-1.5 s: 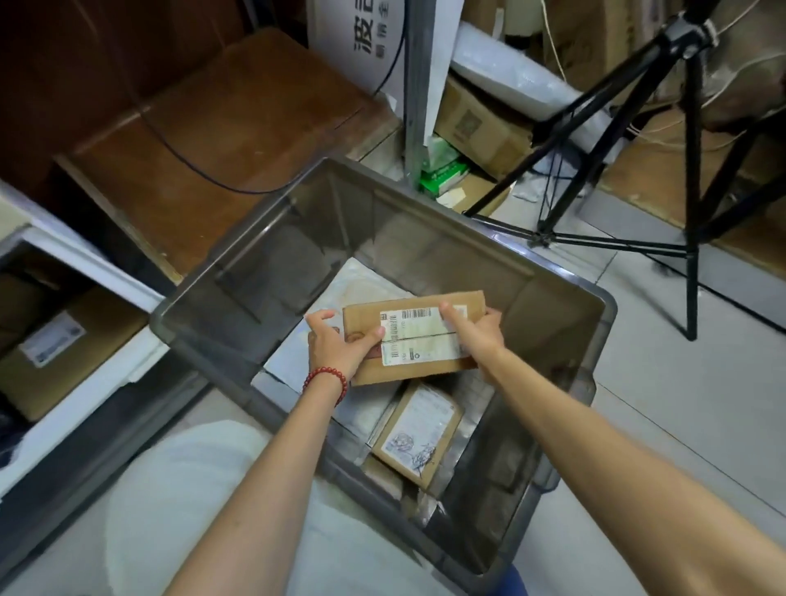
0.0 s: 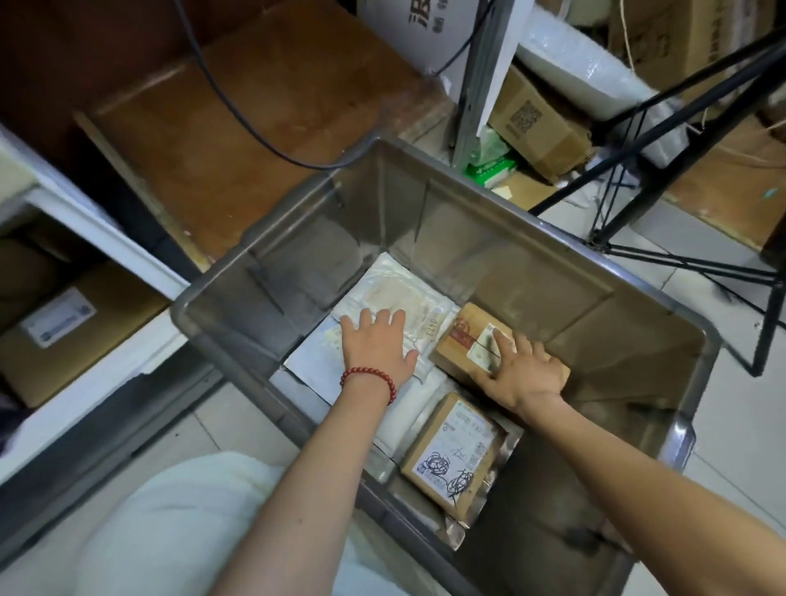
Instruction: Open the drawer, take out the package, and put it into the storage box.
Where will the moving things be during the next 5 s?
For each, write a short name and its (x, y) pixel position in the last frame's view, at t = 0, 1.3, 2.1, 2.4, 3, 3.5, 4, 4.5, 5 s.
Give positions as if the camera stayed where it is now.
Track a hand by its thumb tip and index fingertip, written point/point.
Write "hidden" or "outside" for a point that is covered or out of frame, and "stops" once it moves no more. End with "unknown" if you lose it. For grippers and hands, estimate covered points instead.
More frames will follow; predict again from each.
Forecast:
left hand: (413, 341)/(398, 302) outside outside outside outside outside outside outside outside
right hand: (472, 365)/(497, 327) outside outside outside outside outside outside outside outside

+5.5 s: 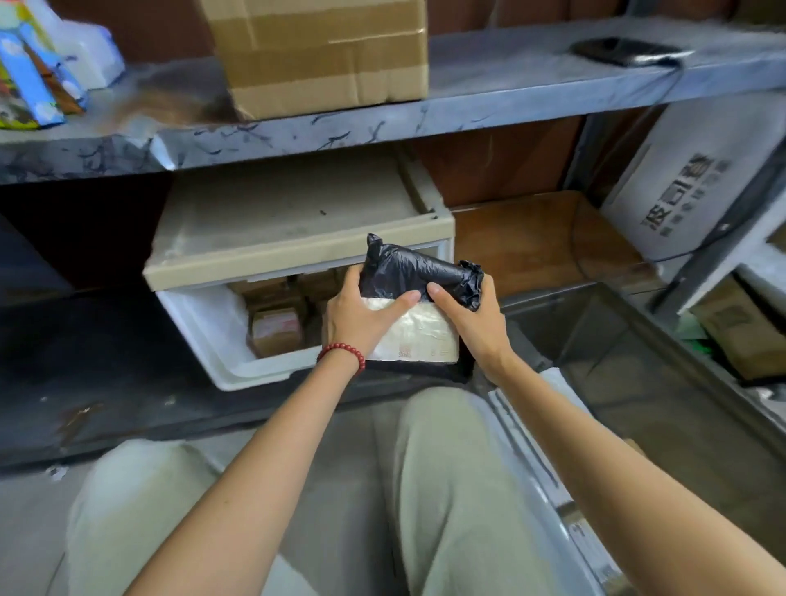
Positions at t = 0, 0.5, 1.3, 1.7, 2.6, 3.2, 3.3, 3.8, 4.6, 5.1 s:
black plastic parcel with white label: (418, 310) (581, 350) (565, 385) (552, 397) stops
flat brown box with small QR label: (372, 309) (372, 309) (372, 309) (372, 309) (372, 309) (372, 309) (372, 309) (372, 309) (355, 310) (340, 309)
left hand: (417, 289)/(371, 266) (596, 328)/(555, 292) (547, 368)/(551, 348) (541, 373)/(545, 352) (489, 358)/(482, 329) (280, 343)/(266, 315) (270, 346)/(253, 318) (308, 351)/(296, 321) (336, 331)/(309, 323) (312, 327)/(286, 313)
right hand: (430, 285)/(454, 275) (598, 339)/(619, 338) (598, 383)/(615, 401) (575, 400)/(604, 421) (545, 369)/(564, 349) (351, 339)/(373, 310) (332, 341)/(355, 312) (357, 330)/(386, 310) (368, 321)/(407, 317) (364, 314)/(398, 314)

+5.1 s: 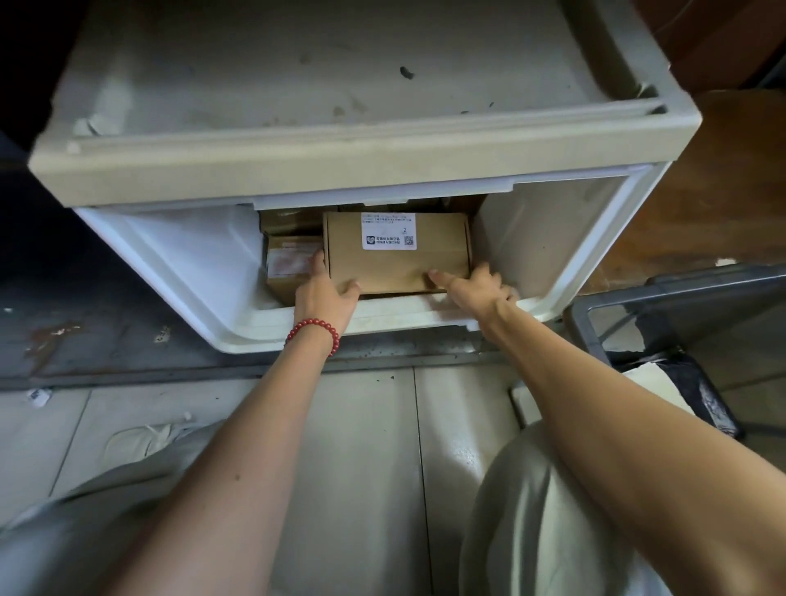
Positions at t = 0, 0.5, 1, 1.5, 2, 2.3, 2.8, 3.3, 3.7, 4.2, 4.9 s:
flat brown box with small QR label: (397, 252) (368, 292) (390, 360) (383, 375) (416, 352) (598, 362) outside outside outside outside outside
left hand: (353, 276)/(315, 247) (309, 330)/(276, 295) (244, 346)/(255, 365) (285, 357)/(273, 355) (351, 372)/(294, 361) (502, 388)/(439, 295) outside/(772, 376) outside outside (785, 495)/(785, 467) (643, 384)/(624, 344)
right hand: (432, 265)/(477, 267) (457, 286)/(465, 291) (548, 287)/(484, 322) (502, 294)/(478, 319) (495, 345)/(527, 310) (639, 375)/(660, 331) outside outside outside outside (758, 441)/(785, 420)

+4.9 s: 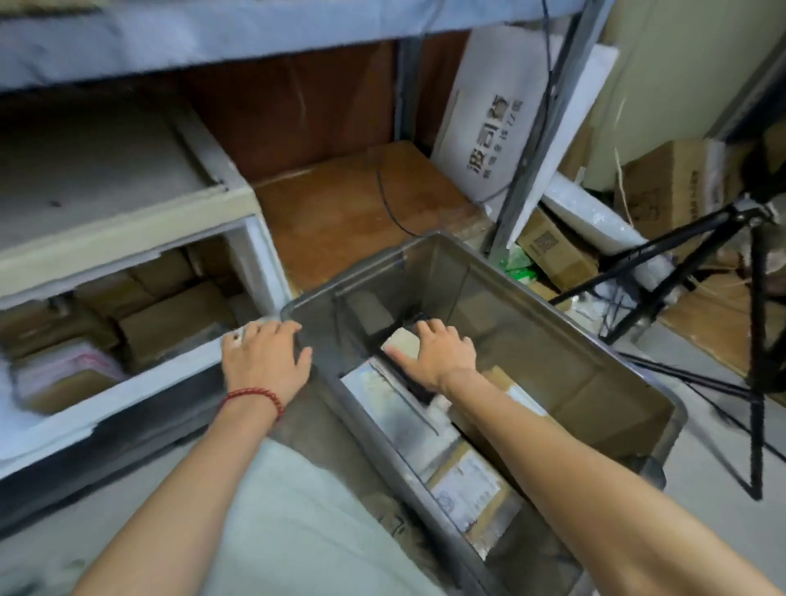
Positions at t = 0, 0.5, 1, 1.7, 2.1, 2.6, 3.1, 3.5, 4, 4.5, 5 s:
small box with red-printed tape: (68, 375) (68, 375) (68, 375) (68, 375) (68, 375) (68, 370) (28, 366) (49, 418) (56, 430) (16, 451) (75, 421)
left hand: (309, 340)/(299, 322) outside outside (24, 419)/outside (74, 388)/(39, 350) (84, 393)/(12, 371) (56, 386)/outside (33, 408)/outside outside outside (33, 455)/outside
right hand: (386, 343)/(415, 327) (67, 389)/(134, 337) outside (64, 386)/(90, 349) (90, 384)/(97, 332) (95, 382)/(102, 344) (73, 382)/(65, 336) (101, 431)/(81, 364) (74, 455)/(75, 372) (70, 444)/(66, 367) (142, 348)/(171, 353)

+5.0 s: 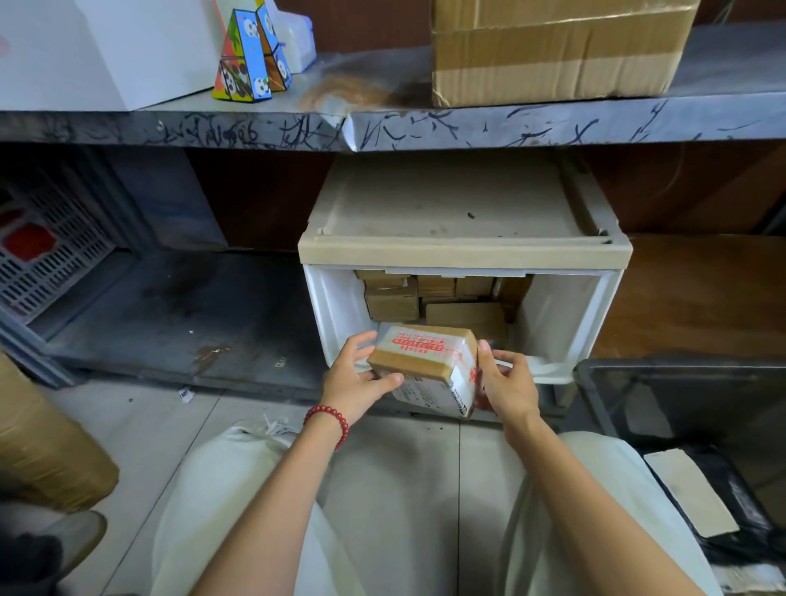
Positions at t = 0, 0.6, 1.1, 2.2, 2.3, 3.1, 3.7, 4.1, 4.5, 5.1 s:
small box with red-printed tape: (425, 367) (438, 362) (672, 383) (703, 592) outside outside outside outside outside hidden
left hand: (403, 376)/(378, 333) (420, 348)/(401, 324) (630, 353)/(612, 312) (732, 482)/(732, 449) (719, 480)/(718, 447) (701, 462)/(695, 429) (655, 434)/(652, 407) (589, 408)/(582, 383) (448, 378)/(442, 343) (430, 352)/(419, 322)
right hand: (481, 339)/(487, 352) (442, 342)/(452, 345) (690, 373)/(700, 350) (712, 587)/(727, 571) (703, 591)/(715, 564) outside/(702, 582) outside (697, 483)/(716, 459) (558, 369)/(572, 345) (490, 352)/(514, 332)

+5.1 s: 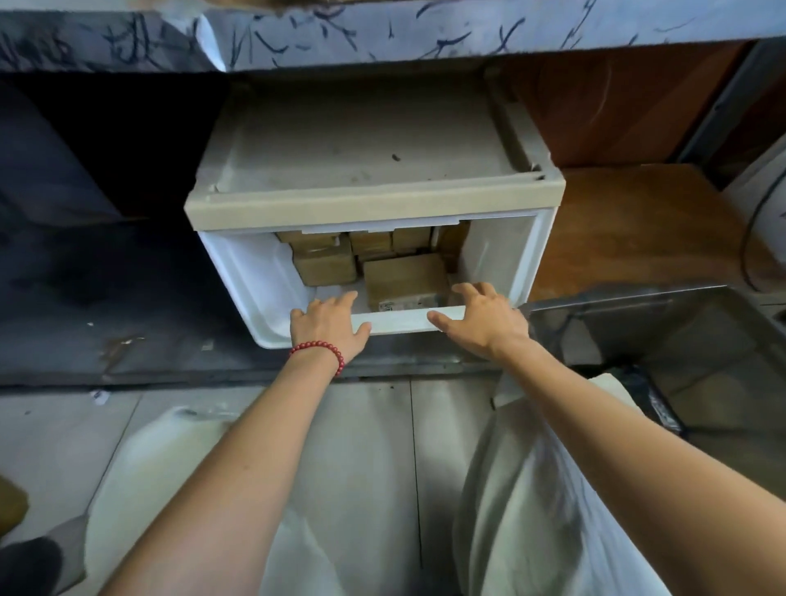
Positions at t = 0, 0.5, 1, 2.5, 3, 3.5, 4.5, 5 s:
brown box with blue-marked, handwritten label: (407, 281) (407, 281) (401, 284) (392, 325) (387, 336) (416, 319) (695, 370) (679, 448)
left hand: (366, 317)/(351, 285) (379, 305)/(364, 282) (390, 287)/(357, 275) (334, 295)/(323, 306) (370, 326)/(319, 309) (401, 351)/(345, 301) (657, 350)/(644, 301) (650, 399)/(669, 358)
right hand: (429, 309)/(453, 284) (415, 302)/(447, 285) (414, 299)/(443, 289) (468, 277)/(448, 285) (438, 292)/(437, 297) (444, 322)/(472, 288) (772, 395)/outside (717, 453)/(729, 462)

